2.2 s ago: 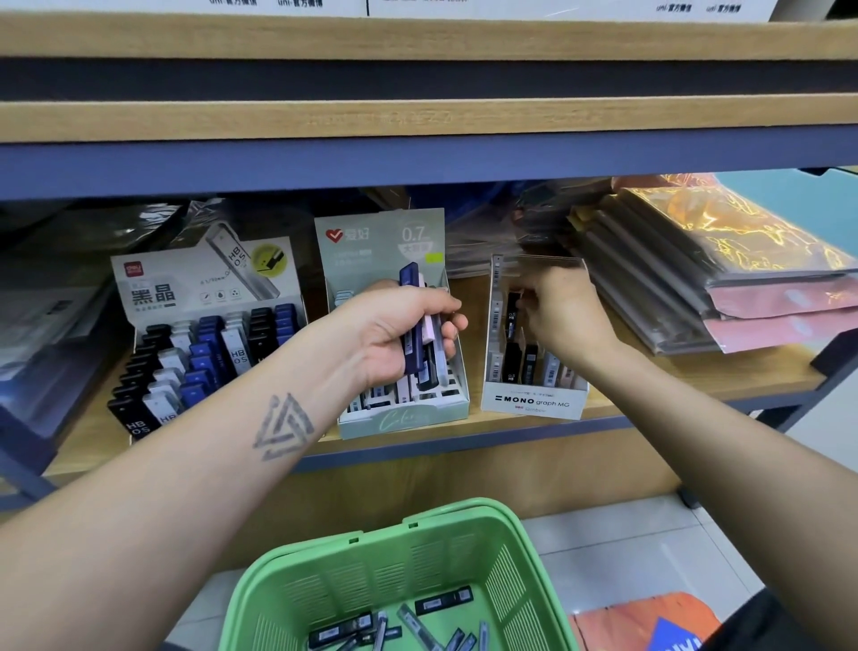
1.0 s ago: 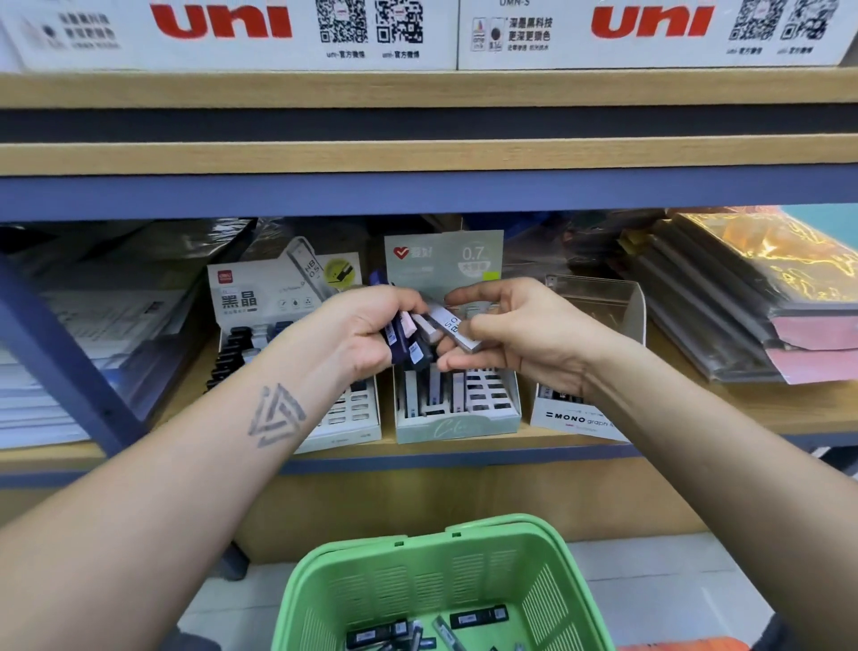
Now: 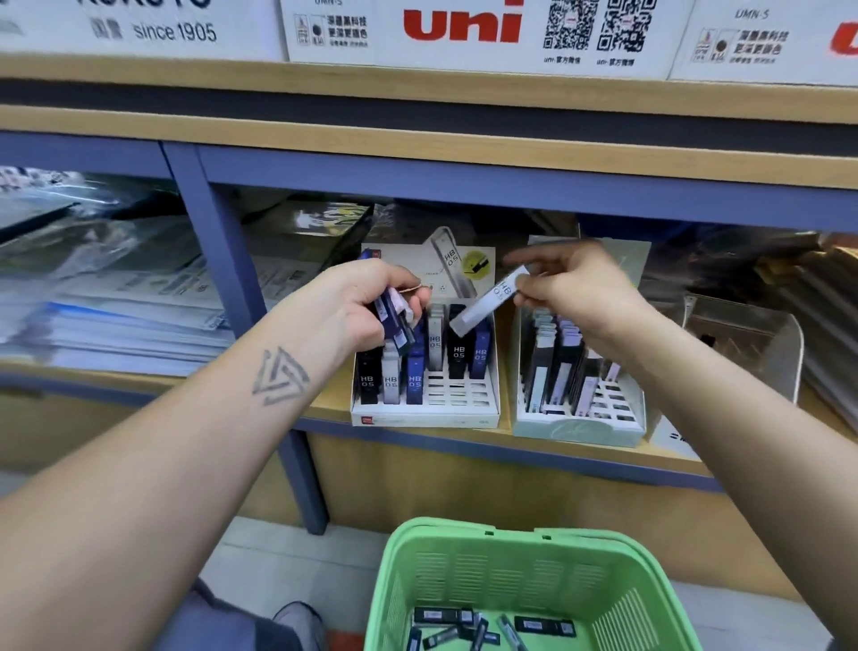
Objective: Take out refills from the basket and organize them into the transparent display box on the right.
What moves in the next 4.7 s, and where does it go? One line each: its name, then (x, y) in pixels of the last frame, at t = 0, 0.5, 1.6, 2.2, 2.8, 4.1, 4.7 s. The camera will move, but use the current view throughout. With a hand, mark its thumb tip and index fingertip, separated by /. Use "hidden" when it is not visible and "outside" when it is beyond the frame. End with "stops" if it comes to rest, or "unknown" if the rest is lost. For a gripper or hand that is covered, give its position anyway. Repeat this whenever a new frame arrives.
small bunch of refill cases: (394, 317) (389, 301) (394, 304) (408, 313) (464, 335) (511, 336) (550, 325)
silver HB 0.5 refill case: (489, 301) (444, 334) (435, 345) (440, 338) stops
slim grey refill case: hidden hidden (402, 296) (421, 305) (490, 319) (581, 309) (637, 303)
slim pink refill case: (398, 301) (388, 288) (394, 289) (408, 298) (466, 320) (520, 320) (559, 319)
blue HB 0.5 refill case: hidden hidden hidden hidden (451, 326) (504, 322) (545, 313)
left hand: (416, 291)/(419, 289) (397, 286)/(401, 277) (403, 287)/(412, 282) (420, 294)/(428, 285) (493, 305)/(499, 302) (558, 307)/(565, 319) (597, 309)/(600, 315)
right hand: (523, 285)/(509, 268) (453, 318)/(441, 313) (457, 328)/(442, 315) (458, 315)/(436, 312) (505, 324)/(506, 316) (620, 307)/(612, 301) (680, 297)/(677, 280)

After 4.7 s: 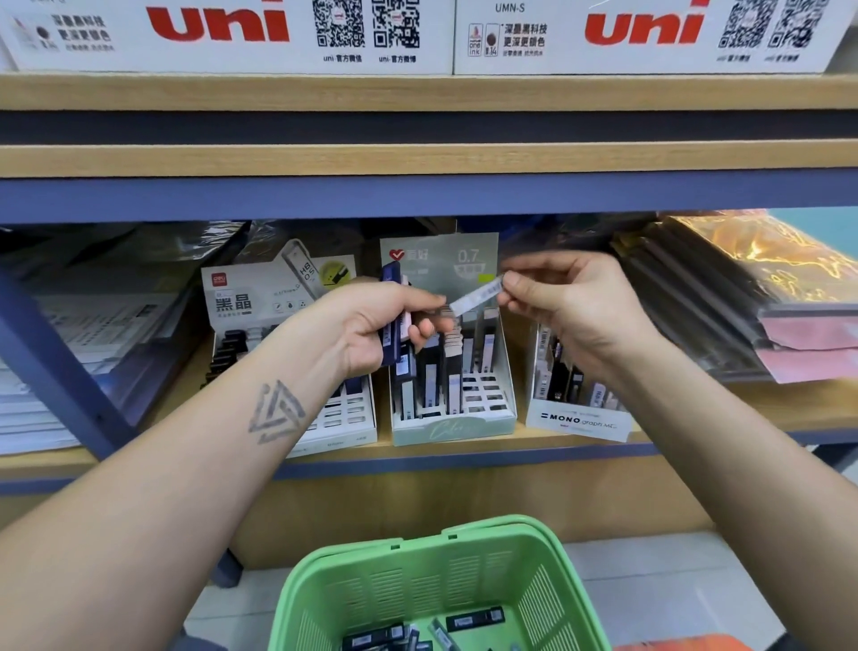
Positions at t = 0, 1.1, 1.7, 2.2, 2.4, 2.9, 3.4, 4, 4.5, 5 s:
small bunch of refill cases: (397, 330) (472, 347) (468, 354) (448, 339) (433, 339) (405, 328) (467, 336) (517, 346) (512, 355) (518, 361)
slim grey refill case: (475, 297) (567, 280) (545, 295) hidden hidden hidden hidden (559, 299) stops
slim pink refill case: (405, 323) (478, 339) (475, 345) (458, 324) (445, 321) (473, 290) (530, 286) (640, 367) (621, 394) (618, 391)
black HB 0.5 refill case: hidden hidden hidden (467, 354) (454, 358) hidden hidden (536, 347) (526, 356) (543, 362)
blue HB 0.5 refill case: (390, 319) (468, 332) (463, 339) (433, 331) (417, 331) (400, 317) (461, 320) (510, 343) (503, 349) (503, 357)
left hand: (441, 307)/(443, 314) (520, 319)/(504, 318) (515, 324)/(502, 327) (472, 300)/(488, 305) (455, 296)/(471, 301) (454, 297)/(456, 301) (515, 300)/(520, 307) (548, 331)/(559, 327) (540, 340)/(551, 336) (546, 354)/(554, 357)
right hand: (509, 286)/(507, 269) (589, 260)/(577, 246) (562, 279)/(553, 265) (471, 308)/(466, 279) (446, 339)/(439, 286) (484, 305)/(473, 273) (561, 279)/(557, 269) (654, 354)/(645, 348) (632, 382)/(616, 379) (592, 337)/(589, 339)

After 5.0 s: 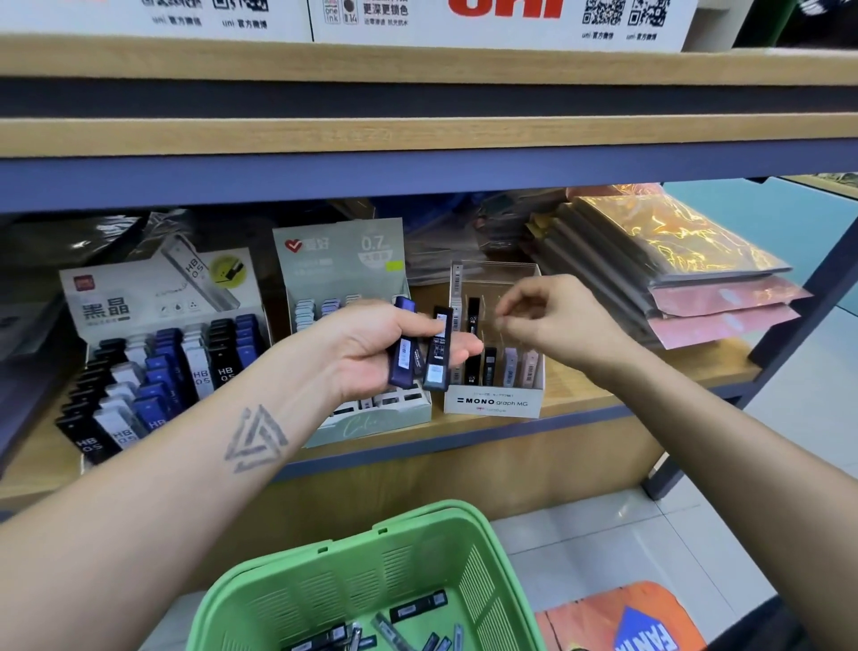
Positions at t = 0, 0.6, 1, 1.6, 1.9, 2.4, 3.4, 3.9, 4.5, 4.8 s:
small bunch of refill cases: (418, 348) (377, 325) (361, 325) (351, 314) (209, 310) (138, 357) (132, 372) hidden hidden hidden
black HB 0.5 refill case: (438, 348) (391, 320) (440, 258) (454, 290) (353, 299) (236, 363) (225, 382) stops
blue HB 0.5 refill case: (404, 345) (365, 325) (362, 318) (354, 309) (218, 305) (149, 350) (145, 363) (207, 359) (220, 345) (241, 354)
slim black refill case: hidden hidden hidden hidden (189, 319) (117, 361) (114, 377) (139, 394) (125, 396) (137, 363)
left hand: (444, 339)/(456, 341) (387, 302)/(403, 296) (394, 292)/(400, 300) (364, 283)/(385, 289) (233, 278)/(256, 282) (156, 330)/(165, 335) (150, 344)/(161, 344) (175, 356)/(205, 361) (156, 356)/(179, 366) (159, 340)/(175, 345)
right hand: (493, 318)/(490, 320) (418, 336)/(390, 303) (449, 245)/(448, 223) (457, 259)/(459, 241) (356, 273)/(359, 256) (222, 348)/(217, 335) (219, 328)/(190, 314) (209, 306)/(214, 305) (227, 307)/(227, 292) (238, 324)/(228, 315)

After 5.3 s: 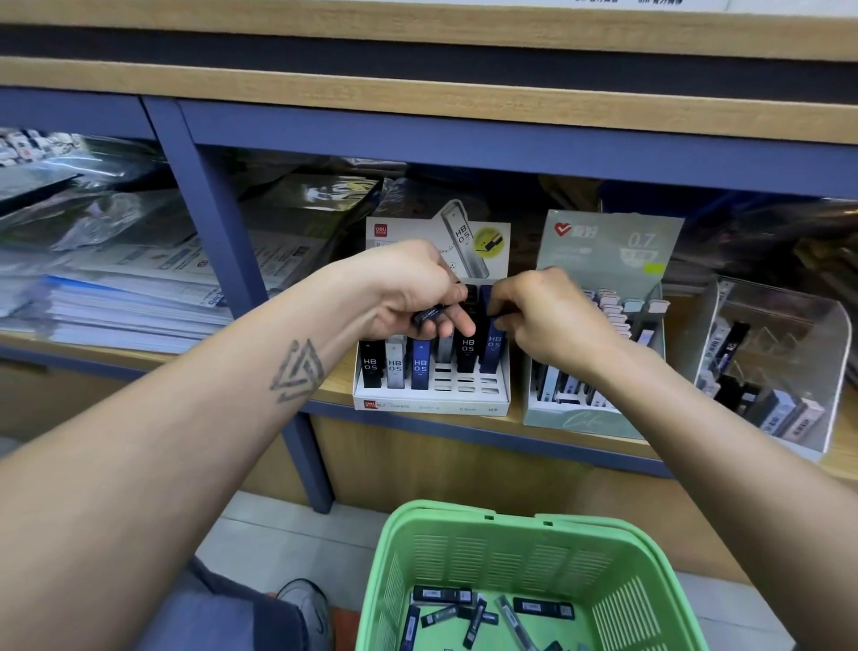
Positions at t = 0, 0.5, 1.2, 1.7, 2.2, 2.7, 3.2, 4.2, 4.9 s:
slim black refill case: (430, 314) (458, 309) (616, 320) (734, 347) (757, 359) (750, 395) (734, 407) (740, 392) hidden
left hand: (455, 295)/(457, 304) (466, 309)/(483, 300) (606, 336)/(612, 323) (737, 379)/(737, 347) (776, 369)/(768, 343) (731, 414)/(750, 381) (729, 423)/(744, 383) (478, 617)/(489, 614) (471, 633)/(452, 594)
right hand: (508, 317)/(490, 314) (523, 288)/(498, 279) (678, 328)/(674, 309) (825, 363)/(825, 337) (844, 380)/(845, 364) (807, 384)/(786, 368) (789, 399)/(759, 387) (564, 631)/(548, 622) (523, 645)/(541, 610)

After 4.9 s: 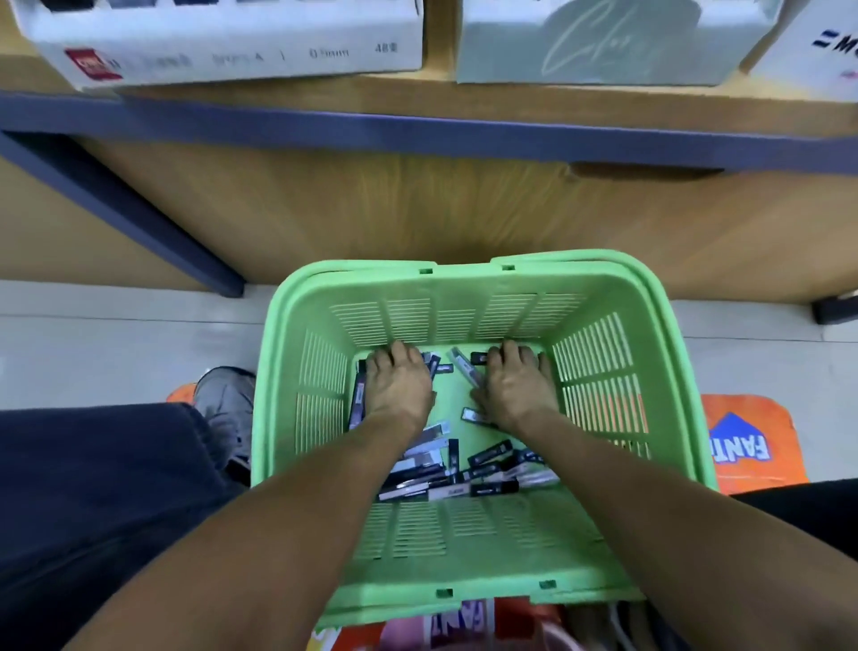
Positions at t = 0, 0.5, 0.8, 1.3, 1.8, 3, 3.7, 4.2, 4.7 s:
large bunch of refill cases: hidden (441, 366) (437, 369) (439, 386) (444, 455) (444, 417) (444, 424) (448, 404) (442, 393)
left hand: (423, 386)/(401, 355) (418, 406)/(412, 378) (435, 382)/(427, 379) (440, 415)/(434, 402) (425, 492)/(426, 430) (430, 440)/(421, 410) (493, 413)/(464, 405) (464, 381)/(454, 378) (469, 397)/(455, 372)
right hand: (477, 388)/(497, 356) (485, 382)/(478, 369) (448, 392)/(451, 390) (506, 452)/(485, 411) (502, 452)/(496, 406) (492, 429)/(487, 405) (476, 410)/(460, 365) (469, 380)/(453, 424) (467, 366)/(432, 410)

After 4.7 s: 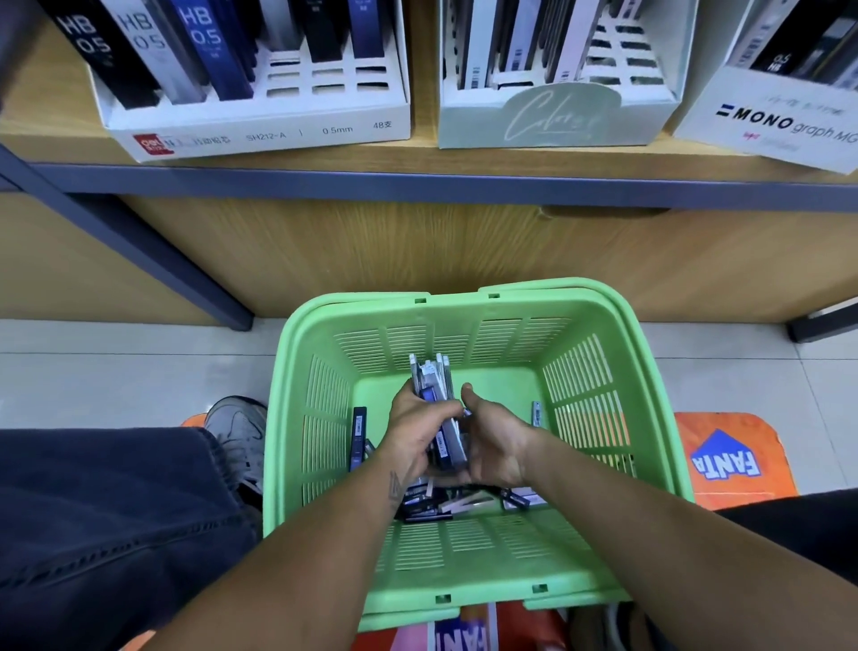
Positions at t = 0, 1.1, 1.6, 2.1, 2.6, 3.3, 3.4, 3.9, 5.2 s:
large bunch of refill cases: (440, 413) (520, 315) outside outside outside outside outside outside outside
left hand: (465, 416)/(451, 393) (556, 360)/(583, 304) (611, 27)/outside outside outside outside outside outside outside
right hand: (462, 387)/(431, 430) (615, 259)/(564, 230) outside outside outside outside outside outside outside

